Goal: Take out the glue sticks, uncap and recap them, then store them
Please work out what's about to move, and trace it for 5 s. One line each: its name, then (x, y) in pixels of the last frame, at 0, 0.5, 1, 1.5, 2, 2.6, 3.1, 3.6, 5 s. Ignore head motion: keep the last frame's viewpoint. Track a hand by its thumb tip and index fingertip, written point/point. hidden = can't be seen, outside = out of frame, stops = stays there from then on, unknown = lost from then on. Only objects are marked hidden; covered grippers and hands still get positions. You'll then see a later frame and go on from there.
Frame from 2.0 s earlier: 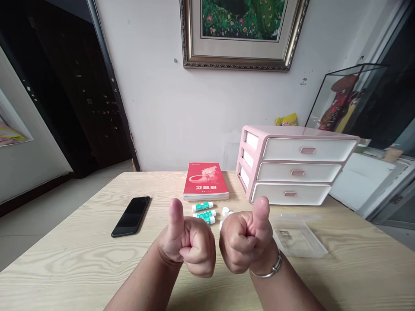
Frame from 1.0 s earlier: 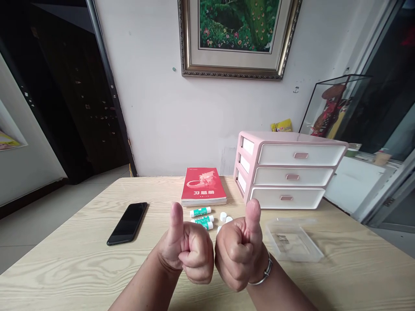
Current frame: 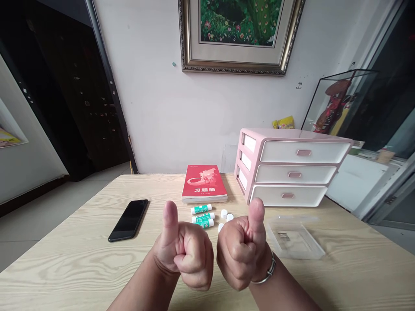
white glue stick cap: (220, 226) (220, 226) (220, 226) (223, 226) (222, 222) (221, 213) (219, 215) (217, 218) hidden
left hand: (171, 199)/(178, 252) (171, 196)/(178, 247) (196, 193)/(187, 214) (205, 229)/(205, 224) (207, 231)/(205, 225) (211, 222)/(210, 220) (215, 222)/(214, 222) (214, 224)/(216, 227) (207, 211)/(205, 230)
right hand: (244, 198)/(250, 245) (249, 193)/(253, 240) (233, 187)/(237, 205) (220, 227)/(222, 222) (219, 223)/(219, 223) (221, 211)/(218, 208) (220, 213)/(215, 209) (218, 218)/(214, 214) (224, 210)/(217, 216)

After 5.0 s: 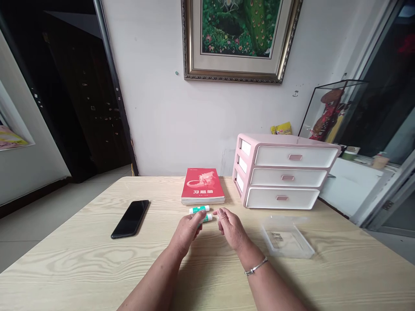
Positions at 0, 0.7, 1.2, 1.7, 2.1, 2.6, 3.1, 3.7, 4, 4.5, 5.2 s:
green and white glue stick: (201, 218) (214, 224) (285, 236) (286, 242) (287, 248) stops
green and white glue stick: (207, 218) (207, 218) (207, 218) (207, 218) (206, 221) (204, 218) (209, 221) (211, 226) stops
white glue stick cap: hidden (214, 212) (274, 232) (274, 238) (274, 244) stops
white glue stick cap: (226, 219) (226, 219) (226, 219) (226, 219) (226, 219) (227, 216) (220, 215) (219, 221) stops
left hand: (204, 210)/(202, 228) (204, 213)/(215, 213) (203, 225)/(204, 218) (200, 227)/(202, 221) (206, 226)/(205, 220) (206, 222)/(206, 217) (214, 224)/(214, 224) (216, 228)/(213, 234) (217, 228)/(216, 231) (215, 228)/(215, 228) (213, 230)/(214, 227)
right hand: (220, 209)/(214, 215) (213, 223)/(212, 214) (284, 238)/(279, 235) unknown

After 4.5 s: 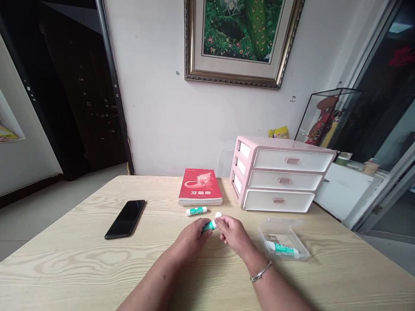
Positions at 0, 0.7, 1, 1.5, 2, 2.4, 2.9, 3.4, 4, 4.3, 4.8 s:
green and white glue stick: (207, 226) (208, 226) (208, 228) (197, 227) (197, 225) (214, 228) (284, 239) (277, 241) (281, 238) stops
green and white glue stick: (196, 210) (196, 210) (196, 210) (196, 210) (196, 210) (196, 210) (196, 210) (196, 210) (200, 210) (200, 218) (200, 214)
white glue stick cap: (215, 223) (215, 223) (215, 224) (216, 223) (217, 221) (218, 220) (273, 234) (269, 239) (268, 234) stops
left hand: (212, 230)/(213, 229) (210, 232)/(212, 228) (211, 232)/(211, 230) (203, 215)/(197, 231) (200, 213)/(200, 231) (204, 217)/(214, 212) (204, 215)/(209, 215) (201, 216)/(203, 218) (198, 220)/(201, 208) (196, 221)/(200, 216) (205, 217)/(205, 215)
right hand: (215, 218)/(214, 225) (215, 218)/(214, 223) (219, 217)/(218, 226) (223, 214)/(218, 221) (212, 225)/(210, 222) (216, 229)/(213, 217) (281, 239)/(274, 234) (276, 235)/(269, 237) (218, 218)/(214, 209) (217, 220)/(214, 214) (218, 210)/(216, 204)

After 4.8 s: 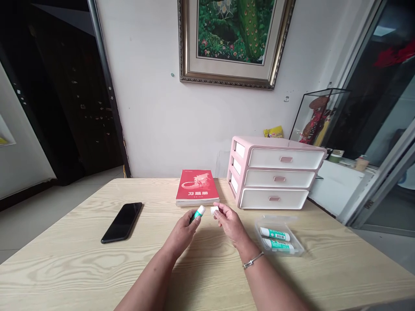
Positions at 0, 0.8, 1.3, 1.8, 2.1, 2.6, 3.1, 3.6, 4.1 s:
green and white glue stick: (197, 214) (201, 225) (202, 227) (203, 226) (202, 226) (204, 226) (195, 226) (189, 227) (197, 229)
white glue stick cap: (214, 210) (210, 216) (209, 220) (210, 221) (210, 222) (210, 222) (199, 219) (191, 219) (201, 222)
left hand: (202, 217)/(202, 216) (204, 225)/(205, 228) (205, 227)/(204, 234) (207, 228)/(203, 235) (206, 228)/(206, 232) (205, 231)/(207, 226) (199, 213)/(196, 229) (192, 213)/(191, 229) (202, 218)/(206, 228)
right hand: (215, 210)/(213, 204) (212, 217)/(208, 208) (208, 220)/(206, 217) (212, 216)/(209, 216) (209, 220)/(208, 219) (209, 213)/(212, 223) (217, 208)/(210, 216) (201, 225)/(198, 221) (199, 235)/(198, 226)

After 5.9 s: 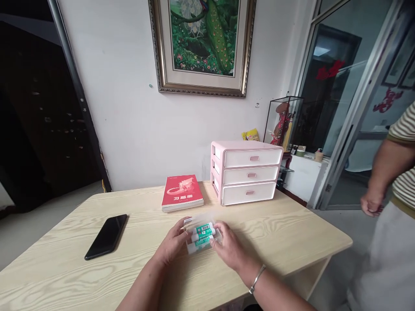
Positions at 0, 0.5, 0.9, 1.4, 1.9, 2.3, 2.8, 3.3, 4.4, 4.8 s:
left hand: (194, 229)/(196, 219) (195, 251)/(193, 222) (193, 248)/(195, 229) (193, 249)/(197, 232) (194, 248)/(199, 234) (194, 247)/(197, 232) (195, 248)/(197, 234) (199, 247)/(198, 224) (206, 248)/(203, 223) (199, 244)/(203, 223)
right hand: (214, 242)/(213, 226) (214, 243)/(212, 211) (213, 245)/(207, 225) (213, 243)/(206, 229) (212, 248)/(206, 229) (213, 243)/(207, 230) (212, 242)/(205, 230) (237, 209)/(235, 209) (248, 189)/(246, 193) (251, 192)/(249, 196)

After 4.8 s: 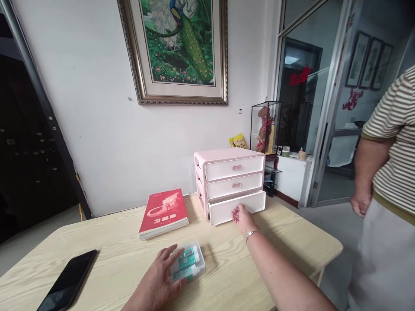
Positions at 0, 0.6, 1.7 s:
clear plastic box with hinged lid: (187, 263) (190, 232) (237, 216)
white drawer with pink handle: (239, 208) (256, 229) (256, 227)
left hand: (180, 279)/(185, 250) (193, 244)/(188, 223) (239, 222)/(237, 210)
right hand: (238, 204)/(236, 208) (254, 224)/(251, 229) (257, 222)/(251, 228)

